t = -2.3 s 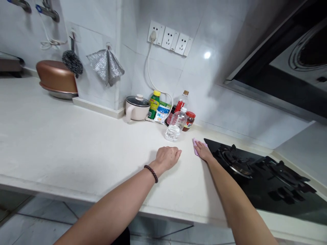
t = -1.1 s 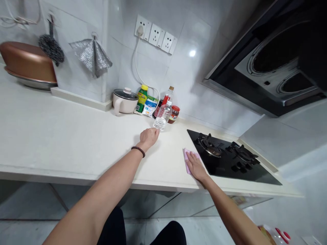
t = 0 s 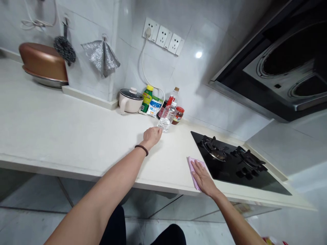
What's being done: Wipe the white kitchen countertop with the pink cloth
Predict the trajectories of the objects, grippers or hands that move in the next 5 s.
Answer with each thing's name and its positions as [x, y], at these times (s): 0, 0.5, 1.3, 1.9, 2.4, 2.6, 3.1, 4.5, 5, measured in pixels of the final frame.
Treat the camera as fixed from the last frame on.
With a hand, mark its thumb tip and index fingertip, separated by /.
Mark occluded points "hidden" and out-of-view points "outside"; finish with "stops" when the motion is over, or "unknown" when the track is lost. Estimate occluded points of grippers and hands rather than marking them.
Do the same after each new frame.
pink cloth: [196, 171] [164, 151] [169, 160] [190, 169] [188, 147] [188, 142] [188, 144] [176, 133] [172, 145]
left hand: [161, 129]/[160, 134] [160, 127]/[157, 132] [159, 128]/[157, 132] [161, 129]/[159, 134] [164, 131]/[161, 137] [166, 132]/[163, 138] [164, 132]/[162, 136] [168, 135]/[166, 140] [164, 132]/[162, 136]
right hand: [192, 172]/[191, 162] [159, 152]/[158, 143] [166, 162]/[163, 152] [187, 172]/[186, 160] [186, 147]/[186, 142] [186, 142]/[185, 138] [185, 144]/[184, 139] [172, 133]/[172, 128] [169, 147]/[168, 140]

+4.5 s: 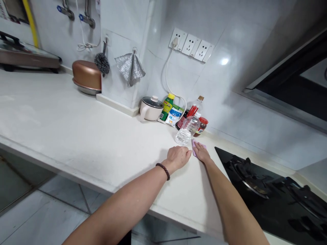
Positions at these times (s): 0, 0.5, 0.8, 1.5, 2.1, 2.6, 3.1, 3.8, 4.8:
pink cloth: [197, 148] [193, 163] [196, 196] [209, 162] [214, 195] [232, 208] [232, 207] [233, 207] [220, 181]
clear plastic water bottle with white cap: [189, 130] [189, 130] [189, 130] [189, 130] [189, 130] [189, 130] [189, 131] [181, 143] [159, 126]
left hand: [190, 151]/[186, 155] [185, 146]/[182, 150] [183, 146]/[181, 151] [186, 147]/[182, 151] [178, 142]/[176, 146] [189, 140]/[177, 127] [194, 138]/[187, 128] [178, 148]/[185, 138] [165, 133]/[155, 120]
right hand: [193, 146]/[192, 141] [189, 164]/[188, 154] [193, 201]/[189, 182] [208, 162]/[208, 156] [211, 199]/[207, 182] [226, 208]/[222, 191] [228, 208]/[224, 192] [228, 207]/[223, 191] [214, 175]/[215, 168]

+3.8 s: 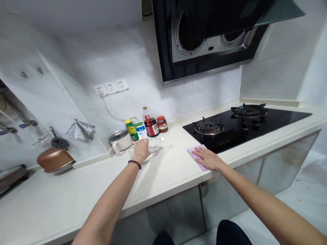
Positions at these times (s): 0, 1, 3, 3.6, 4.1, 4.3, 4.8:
pink cloth: [199, 156] [189, 147] hidden [173, 145] [152, 168] [176, 154] [185, 156]
clear plastic water bottle with white cap: [147, 147] [126, 150] [123, 152] stops
left hand: [148, 151]/[147, 142] [132, 150]/[120, 148] [145, 153]/[142, 160] [146, 152]/[145, 158] [145, 155]/[143, 162] [144, 156]/[142, 162] [146, 154]/[144, 160]
right hand: [194, 159]/[192, 152] [182, 147]/[184, 141] unknown

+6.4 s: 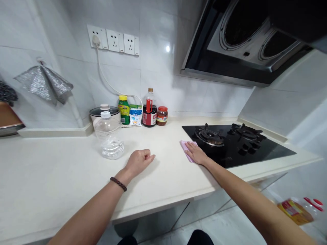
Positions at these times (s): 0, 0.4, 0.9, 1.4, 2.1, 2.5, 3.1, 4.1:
pink cloth: [189, 150] [179, 136] [180, 137] [183, 163] [156, 137] [153, 138] [157, 183] [150, 137]
left hand: [153, 157]/[144, 162] [152, 157]/[144, 162] [147, 152]/[141, 159] [147, 152]/[142, 158] [153, 156]/[148, 161] [146, 151]/[144, 155] [143, 150]/[141, 154] [144, 151]/[145, 152]
right hand: [185, 151]/[185, 144] [177, 136]/[178, 133] [177, 138]/[177, 133] [181, 167]/[178, 155] [152, 138]/[154, 133] [149, 138]/[150, 133] [155, 189]/[148, 174] [147, 144]/[145, 136]

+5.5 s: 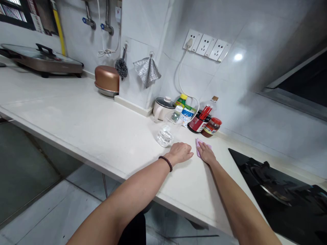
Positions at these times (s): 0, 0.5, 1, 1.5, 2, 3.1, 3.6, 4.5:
pink cloth: [201, 148] [204, 163] [215, 193] [214, 155] [215, 158] [229, 168] [226, 160] [215, 176]
right hand: [197, 148]/[197, 141] [200, 164]/[200, 156] [212, 198]/[208, 180] [211, 156]/[210, 150] [213, 159]/[212, 154] [226, 168]/[224, 161] [222, 160]/[219, 156] [213, 179]/[210, 167]

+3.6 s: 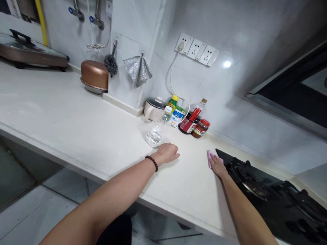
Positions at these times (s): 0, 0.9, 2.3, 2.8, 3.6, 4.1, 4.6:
pink cloth: [213, 159] [202, 175] [179, 175] [182, 177] [187, 180] [222, 189] [157, 180]
right hand: [209, 159]/[207, 156] [200, 178]/[198, 166] [176, 176]/[173, 162] unknown

